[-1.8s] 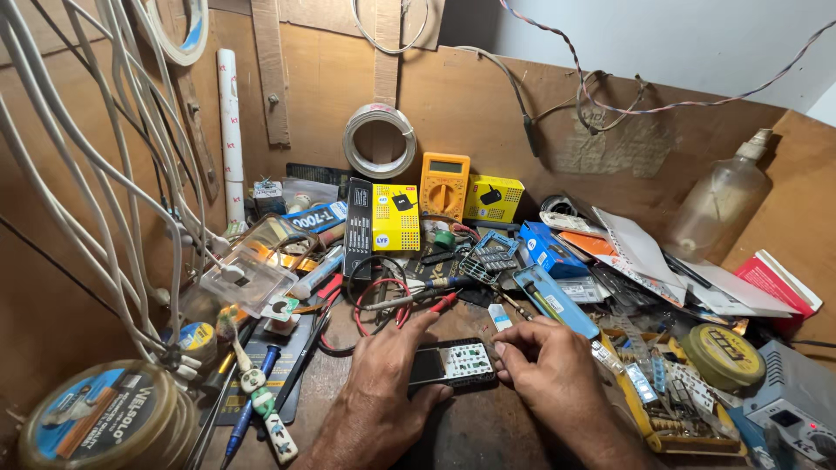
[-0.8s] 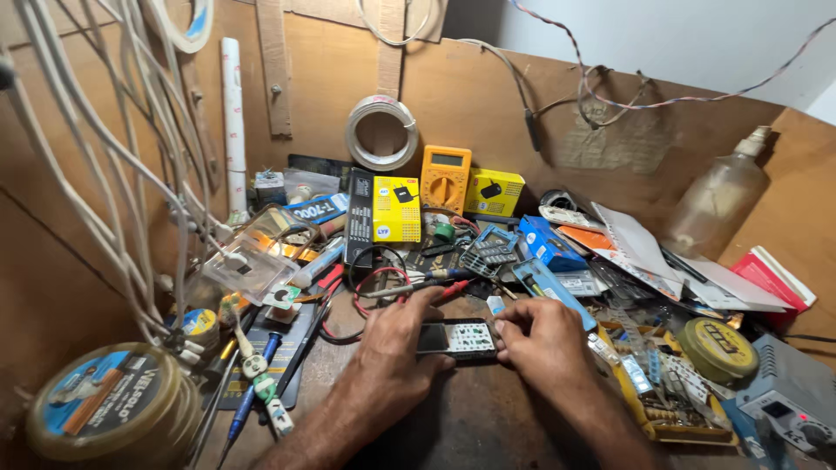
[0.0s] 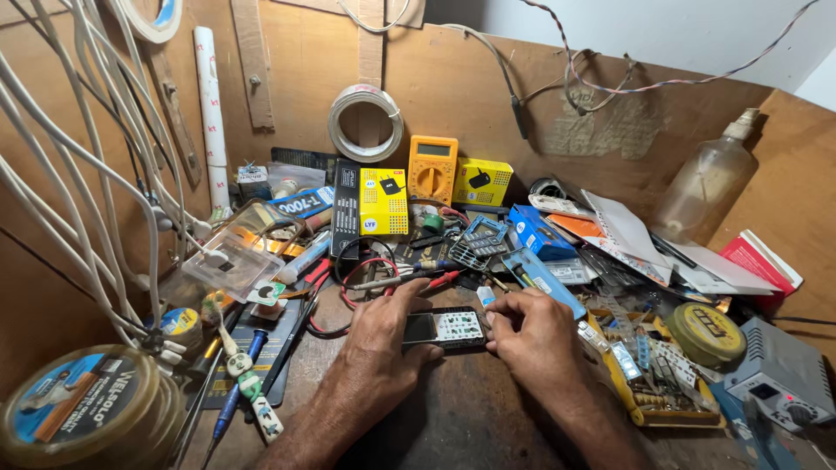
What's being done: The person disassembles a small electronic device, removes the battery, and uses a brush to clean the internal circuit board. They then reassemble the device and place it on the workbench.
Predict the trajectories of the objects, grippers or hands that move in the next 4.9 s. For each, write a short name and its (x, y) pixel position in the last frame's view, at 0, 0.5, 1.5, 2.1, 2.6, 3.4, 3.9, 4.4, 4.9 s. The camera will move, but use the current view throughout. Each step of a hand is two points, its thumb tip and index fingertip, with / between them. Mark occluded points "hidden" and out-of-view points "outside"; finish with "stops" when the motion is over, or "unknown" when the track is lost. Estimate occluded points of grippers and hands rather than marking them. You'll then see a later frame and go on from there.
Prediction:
right hand: (491, 312)/(488, 309) (488, 313)/(485, 311) (500, 324)/(502, 319) (492, 332)/(494, 333) stops

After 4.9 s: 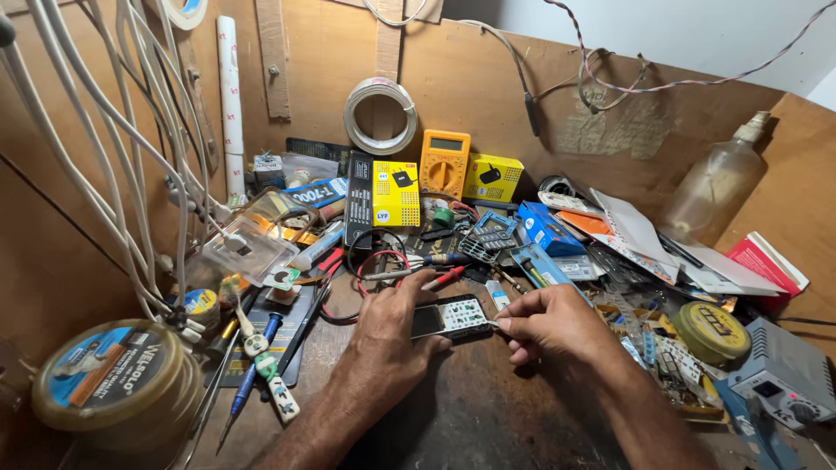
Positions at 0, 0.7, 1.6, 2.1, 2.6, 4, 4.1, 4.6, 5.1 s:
right hand: (499, 323)/(500, 324) (503, 324)/(504, 325) (491, 318)/(495, 309) (494, 321)/(497, 322) (489, 317)/(491, 320) (484, 304)/(486, 294) (485, 305)/(485, 295) (483, 300)/(484, 294) (479, 298)/(483, 305)

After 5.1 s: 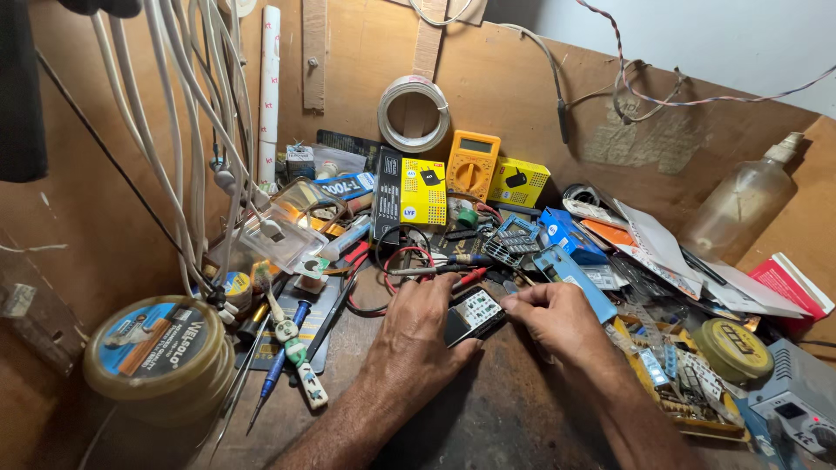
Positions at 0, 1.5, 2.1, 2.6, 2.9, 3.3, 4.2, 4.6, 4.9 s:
left hand: (471, 349)/(449, 275) (478, 343)/(466, 311) (479, 342)/(463, 320) (477, 339)/(466, 311) (477, 338)/(467, 304) (476, 338)/(468, 299) (474, 341)/(451, 254) stops
right hand: (504, 302)/(505, 309) (489, 299)/(502, 293) (488, 296)/(503, 283) (487, 306)/(500, 291) (476, 310)/(507, 282) (477, 306)/(488, 291) (483, 302)/(489, 298) (488, 302)/(493, 300) (492, 301)/(493, 300)

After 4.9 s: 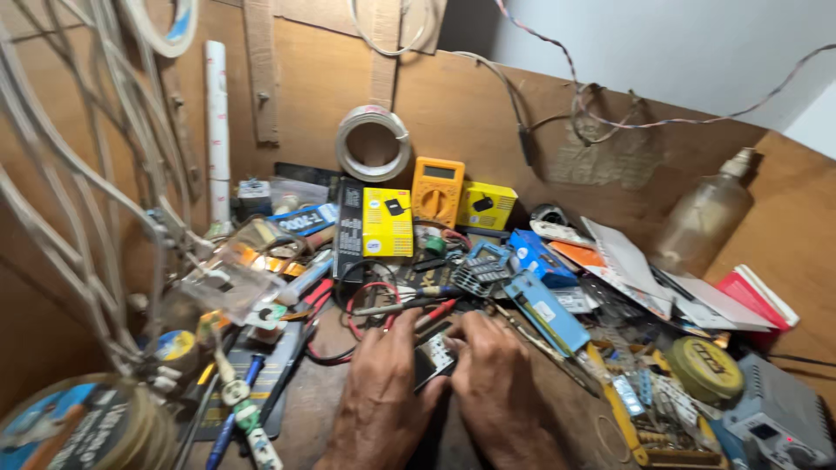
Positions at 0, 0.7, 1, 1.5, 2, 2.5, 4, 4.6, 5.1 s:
white keypad membrane sheet: (440, 351) (441, 351) (439, 350) (441, 350) (443, 351) (440, 350) (436, 351) (431, 353) (426, 364)
left hand: (439, 383)/(413, 303) (440, 385)/(411, 307) (438, 387)/(411, 310) (440, 385)/(411, 309) (439, 385)/(412, 307) (440, 383)/(407, 305) (438, 384)/(407, 309) (434, 384)/(402, 305) (418, 372)/(415, 319)
right hand: (459, 340)/(459, 339) (455, 343)/(460, 342) (455, 341)/(460, 342) (455, 337)/(460, 335) (456, 342)/(460, 338) (451, 338)/(460, 339) (450, 344)/(447, 334) (442, 349)/(441, 336) (421, 380)/(423, 364)

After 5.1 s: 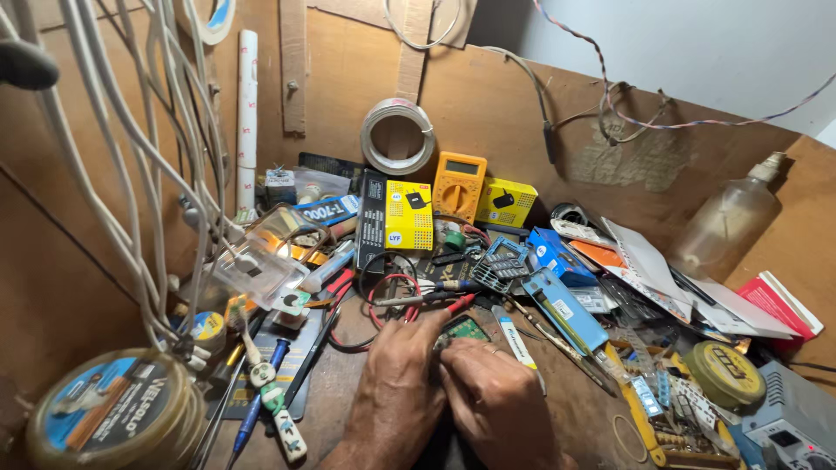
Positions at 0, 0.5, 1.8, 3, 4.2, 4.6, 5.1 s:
white keypad membrane sheet: (446, 356) (439, 367) (445, 340) (471, 332) (477, 340) stops
translucent plastic bottle: (729, 227) (729, 227) (729, 227) (729, 227) (736, 227) (739, 226) (654, 209)
off-white bottle nozzle cap: (768, 167) (768, 167) (768, 167) (768, 167) (787, 165) (783, 164) (713, 115)
left hand: (440, 363)/(438, 311) (458, 373)/(452, 336) (455, 363)/(452, 343) (461, 365)/(453, 306) (636, 308)/(616, 240) (577, 282)/(565, 237) (630, 274)/(590, 173)
right hand: (443, 370)/(446, 355) (568, 315)/(553, 331) (485, 359)/(493, 345) (502, 339)/(508, 331) (723, 213)/(775, 218) (719, 212)/(807, 215) (646, 211)/(662, 175)

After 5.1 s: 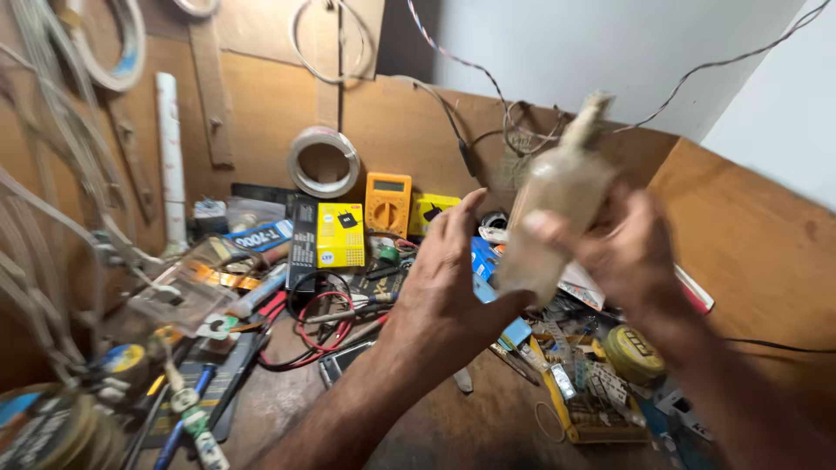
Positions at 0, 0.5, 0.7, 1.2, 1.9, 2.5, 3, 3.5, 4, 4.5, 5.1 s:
translucent plastic bottle: (555, 219) (514, 289) (531, 320) (547, 380) (506, 339) (426, 329) (411, 336) (365, 361) (336, 362) (244, 321) (143, 306)
off-white bottle nozzle cap: (589, 120) (573, 213) (598, 251) (605, 317) (625, 283) (521, 277) (496, 283) (490, 296) (510, 300) (498, 394) (485, 456)
left hand: (528, 297)/(473, 192) (514, 327)/(492, 234) (521, 357)/(504, 259) (576, 414)/(524, 303) (524, 382)/(499, 256) (443, 379)/(428, 248) (457, 367)/(417, 240) (440, 371)/(405, 251) (418, 372)/(382, 254) (355, 328)/(273, 219) (285, 289)/(206, 196)
right hand: (541, 225)/(559, 183) (539, 233)/(562, 203) (530, 258)/(562, 251) (529, 317)/(553, 300) (538, 268)/(546, 263) (489, 266)/(476, 256) (473, 301)/(460, 228) (477, 292)/(471, 259) (493, 303)/(490, 260) (481, 381)/(492, 368) outside

